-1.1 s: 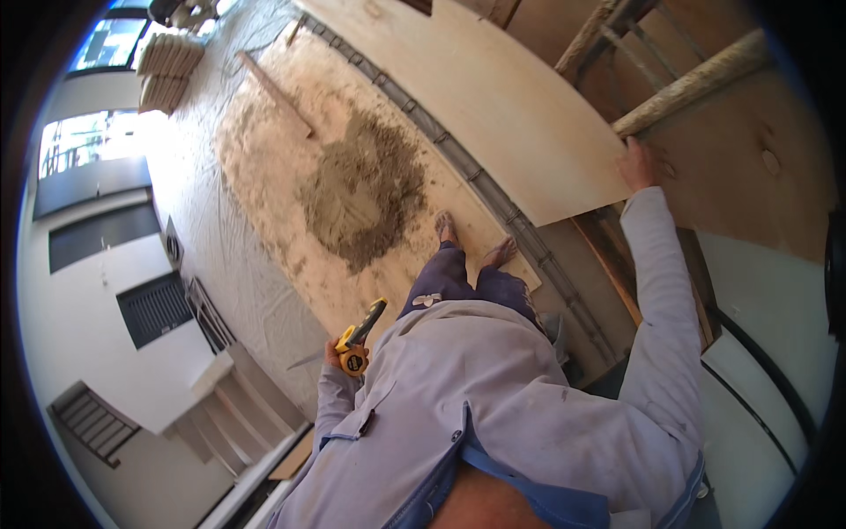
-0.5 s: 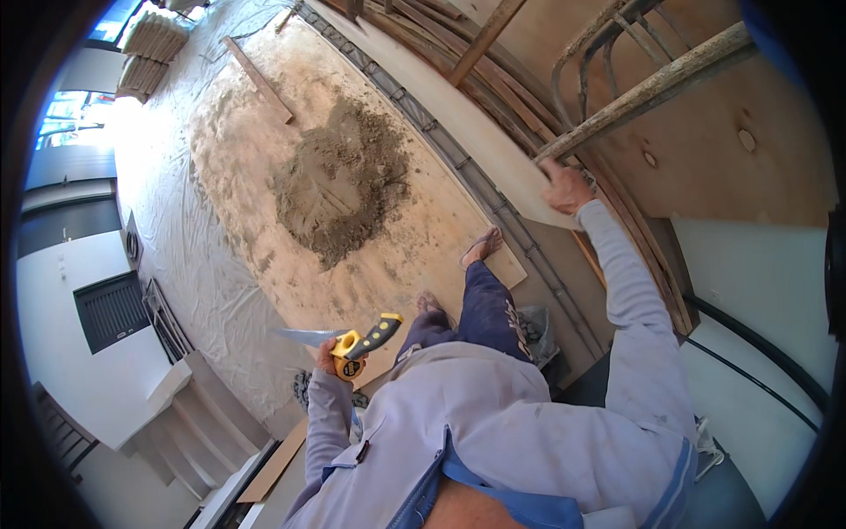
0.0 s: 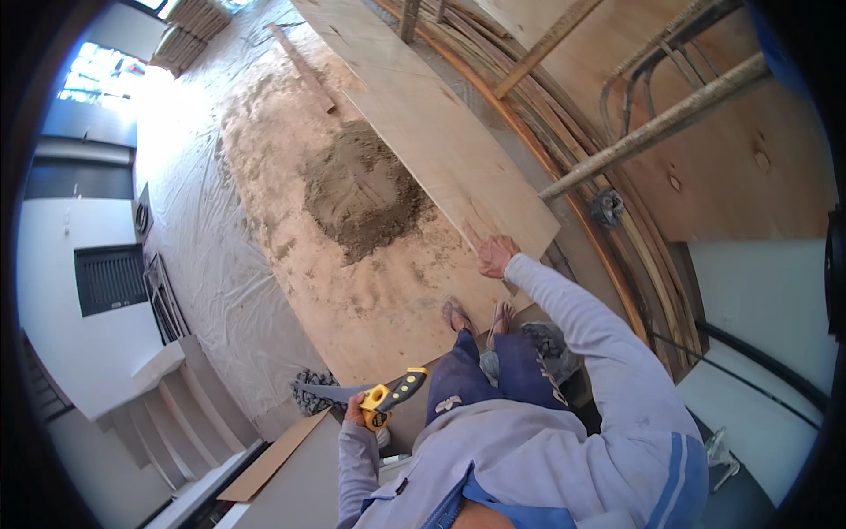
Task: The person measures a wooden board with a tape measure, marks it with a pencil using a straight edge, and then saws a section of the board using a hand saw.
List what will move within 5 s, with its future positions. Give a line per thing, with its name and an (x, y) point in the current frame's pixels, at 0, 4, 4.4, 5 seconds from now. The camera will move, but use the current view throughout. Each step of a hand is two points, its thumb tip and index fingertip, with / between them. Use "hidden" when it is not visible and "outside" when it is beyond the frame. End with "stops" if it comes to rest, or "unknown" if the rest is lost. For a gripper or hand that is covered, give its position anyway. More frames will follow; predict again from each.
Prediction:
large notched plywood sheet: (430, 132) (460, 149) stops
hand saw with yellow and black handle: (374, 397) (325, 375) (281, 322) (235, 222)
yellow tape measure: (377, 419) (328, 396) (278, 346) (224, 236)
left hand: (358, 393)/(379, 390) (313, 368)/(326, 368) (270, 320)/(286, 322) (228, 208)/(242, 220)

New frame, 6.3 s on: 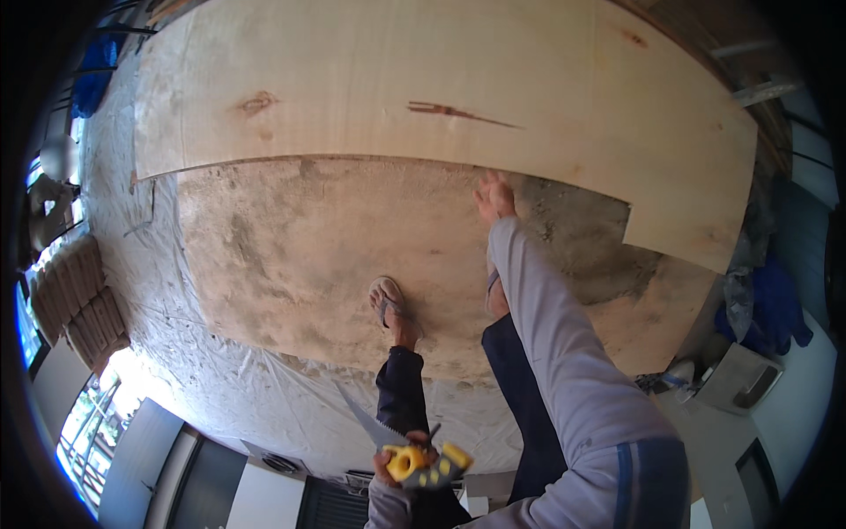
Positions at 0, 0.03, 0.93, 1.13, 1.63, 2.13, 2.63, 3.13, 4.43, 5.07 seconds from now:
hand saw with yellow and black handle: (400, 456) (394, 457) (373, 455) (415, 463) outside (622, 497) (738, 440) (763, 380) (747, 330) (765, 255)
yellow tape measure: (423, 456) (419, 459) (390, 451) (424, 457) (489, 510) (610, 498) (725, 446) (752, 392) (743, 329) (767, 251)
long reddish wooden straight edge: hidden hidden (313, 216) (343, 228) (535, 312) (721, 363) (727, 322) (711, 298) (721, 291) (721, 291)
left hand: (379, 455)/(417, 441) (373, 456)/(413, 443) (351, 448)/(389, 432) (384, 458)/(421, 443) (458, 527)/(489, 499) (602, 498)/(620, 471) (723, 444)/(731, 427) (754, 382)/(752, 364) (746, 324)/(743, 320) (769, 255)/(757, 252)
right hand: (485, 182)/(490, 171) (483, 178)/(488, 167) (419, 248)/(417, 230) (475, 290)/(470, 268) (655, 361)/(662, 336) (761, 369)/(767, 351) (748, 344)/(751, 319) (742, 322)/(742, 304) (749, 278)/(743, 273) (766, 280)/(771, 260)

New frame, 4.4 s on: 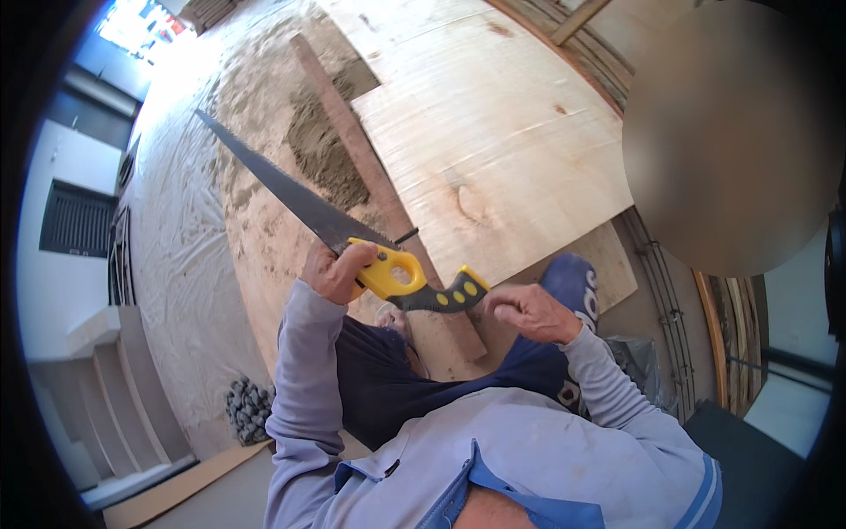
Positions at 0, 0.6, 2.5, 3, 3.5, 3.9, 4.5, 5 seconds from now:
hand saw with yellow and black handle: (350, 241) (576, 298) (598, 303) stops
yellow tape measure: (360, 282) (592, 304) (436, 289) (431, 285) (430, 291) (431, 314) (441, 307) (441, 305)
teal pencil: hidden hidden hidden hidden (778, 309) (469, 279) (472, 278) (502, 259)
left hand: (367, 243)/(374, 249) (585, 285)/(560, 287) (436, 267)/(446, 269) (429, 264)/(439, 262) (426, 262)/(443, 269) (438, 284)/(449, 277) (457, 323)/(452, 294) (449, 301)/(449, 306)
right hand: (501, 309)/(499, 305) (557, 370)/(594, 315) unknown

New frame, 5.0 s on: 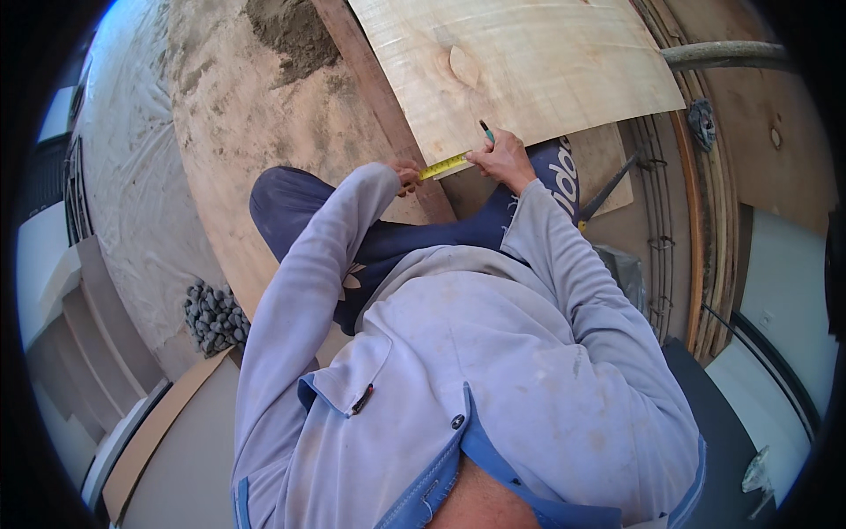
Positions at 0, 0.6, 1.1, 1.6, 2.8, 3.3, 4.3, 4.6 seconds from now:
long reddish wooden straight edge: (379, 95) (379, 95) (379, 95) (379, 95) (379, 95) (379, 95) (379, 95) (370, 50)
teal pencil: (488, 132) (501, 130) (512, 130) (506, 132) (508, 160) (573, 145) hidden hidden
left hand: (418, 177)/(418, 183) (422, 177)/(421, 180) (416, 187)/(422, 183) (422, 184)/(423, 186) (415, 187)/(419, 185) (418, 168)/(419, 165) (361, 122)/(338, 142) (404, 151)/(385, 163)
right hand: (470, 155)/(489, 154) (483, 150)/(498, 150) (494, 151)/(510, 150) (492, 151)/(506, 152) (501, 157)/(500, 152) (559, 139)/(549, 137) (584, 180)/(598, 176) (572, 179)/(584, 178)

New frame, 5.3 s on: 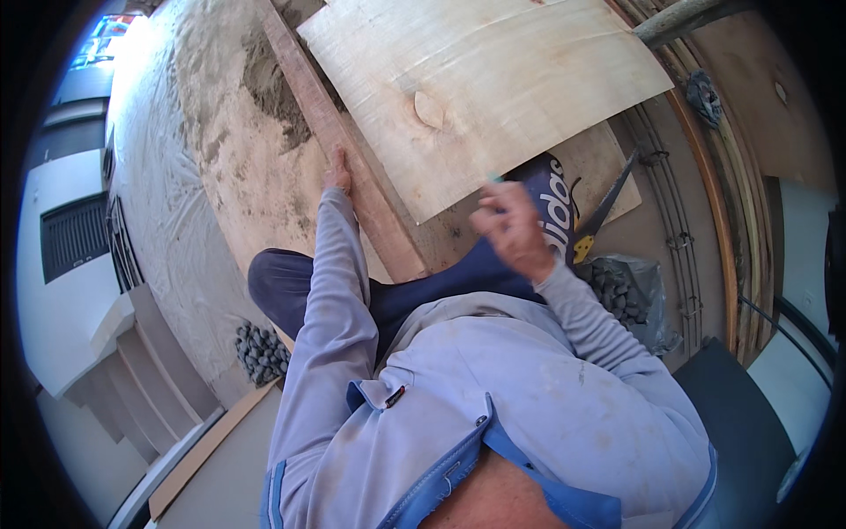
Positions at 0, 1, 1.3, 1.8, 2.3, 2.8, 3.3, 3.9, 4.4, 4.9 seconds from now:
long reddish wooden straight edge: (341, 145) (399, 111) (422, 73) (428, 53) (457, 83) (499, 83) (504, 77) (492, 83) (489, 78) (402, 60)
teal pencil: (497, 183) (505, 220) (500, 205) (485, 201) (495, 200) stops
left hand: (339, 142)/(348, 159) (395, 90)/(394, 103) (381, 87)/(386, 96) (371, 86)/(375, 94) (385, 87)/(386, 97) (410, 95)/(377, 98) (411, 96)/(383, 93) (396, 98)/(371, 94) (394, 99)/(370, 96) (411, 104)/(400, 102)
right hand: (480, 215)/(484, 187) (484, 273)/(506, 217) (479, 260)/(499, 206) (467, 249)/(485, 198) (471, 250)/(494, 200) (474, 250)/(494, 204) (475, 250)/(496, 204) (474, 250)/(493, 203) (475, 247)/(495, 201) (478, 246)/(496, 209)

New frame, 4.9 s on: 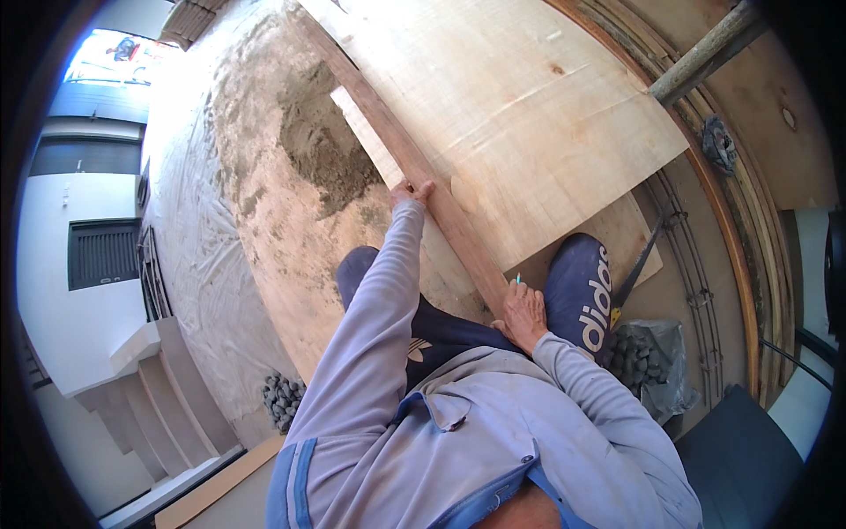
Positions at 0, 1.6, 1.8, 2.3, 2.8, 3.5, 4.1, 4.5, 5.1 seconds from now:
long reddish wooden straight edge: (420, 175) (415, 169) (418, 172) (412, 169) (386, 134) (380, 117) (383, 123) (405, 146) (426, 184)
teal pencil: (518, 280) (515, 279) (519, 281) (521, 280) (410, 105) (370, 80) (379, 90) (421, 143) hidden
left hand: (432, 185)/(421, 182) (442, 184)/(399, 175) (442, 183)/(398, 170) (439, 197)/(403, 145) (448, 206)/(410, 152) (451, 206)/(418, 156) (450, 205)/(415, 155) (449, 204)/(412, 150) (444, 196)/(409, 142)
right hand: (500, 323)/(516, 288) (498, 318)/(513, 292) (499, 315)/(514, 292) (505, 307)/(519, 293) (418, 105)/(420, 103) (372, 79)/(378, 84) (381, 89)/(385, 90) (425, 146)/(427, 145) (533, 294)/(533, 290)

